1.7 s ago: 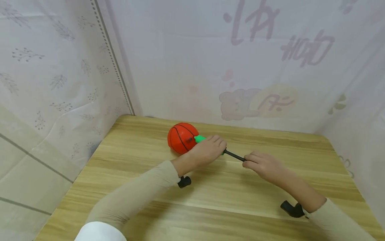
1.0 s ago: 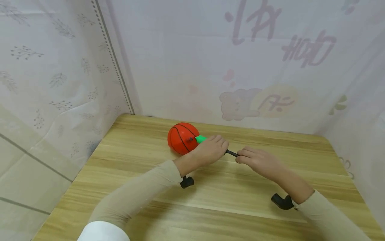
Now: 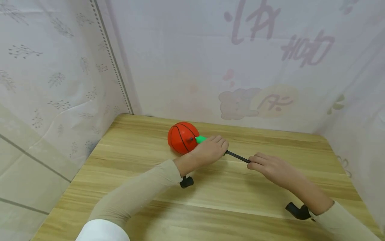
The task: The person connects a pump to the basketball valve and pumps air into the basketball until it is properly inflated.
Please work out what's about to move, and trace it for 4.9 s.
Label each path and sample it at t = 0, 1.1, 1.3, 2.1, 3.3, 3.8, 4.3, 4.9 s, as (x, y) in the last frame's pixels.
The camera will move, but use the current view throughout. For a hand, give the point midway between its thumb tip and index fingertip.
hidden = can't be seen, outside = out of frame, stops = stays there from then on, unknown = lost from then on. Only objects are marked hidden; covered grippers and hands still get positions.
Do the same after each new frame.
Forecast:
small orange basketball: (183, 137) (183, 137) (183, 137) (183, 137) (183, 137) (196, 139) stops
green hand pump with black plunger: (214, 145) (211, 144) (214, 145) (211, 144) (218, 148) (224, 147) (224, 146) (226, 144)
left hand: (218, 149) (215, 148) (218, 148) (215, 149) (226, 154) (207, 140) (201, 142) (201, 140)
right hand: (248, 169) (249, 171) (242, 167) (245, 170) (236, 161) (240, 161) stops

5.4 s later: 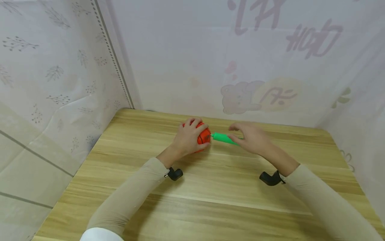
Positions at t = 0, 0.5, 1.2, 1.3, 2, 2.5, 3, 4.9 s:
green hand pump with black plunger: (229, 139) (229, 141) (233, 141) (234, 142) (236, 141) (236, 145) (237, 144) hidden
right hand: (224, 133) (207, 138) (211, 142) (213, 143) (216, 144) stops

